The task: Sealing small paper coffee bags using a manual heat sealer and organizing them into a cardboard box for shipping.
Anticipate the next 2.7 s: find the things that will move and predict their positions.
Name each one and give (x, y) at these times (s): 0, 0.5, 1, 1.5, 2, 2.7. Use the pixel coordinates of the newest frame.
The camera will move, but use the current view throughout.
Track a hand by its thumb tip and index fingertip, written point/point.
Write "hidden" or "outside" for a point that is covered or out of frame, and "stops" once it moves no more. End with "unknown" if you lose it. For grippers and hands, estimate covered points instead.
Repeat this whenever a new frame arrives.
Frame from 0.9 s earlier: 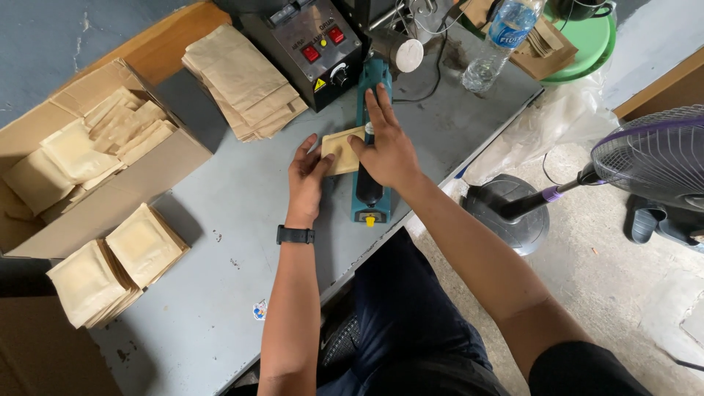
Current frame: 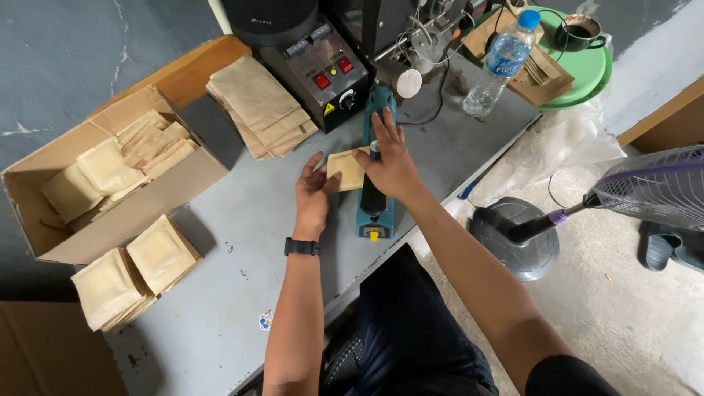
small kraft paper coffee bag: (348, 169) (313, 163) (271, 237) (229, 232) (226, 239) (227, 238)
teal heat sealer lever with black handle: (375, 172) (376, 151) stops
left hand: (340, 175)/(322, 155) (308, 182)/(300, 165) (272, 246)/(264, 239) (190, 219)/(206, 228) (187, 220)/(202, 226) (188, 226)/(206, 241)
right hand: (358, 151)/(373, 115) (365, 176)/(362, 154) (267, 213)/(274, 215) (219, 199)/(222, 206) (214, 205)/(224, 218) (215, 202)/(229, 219)

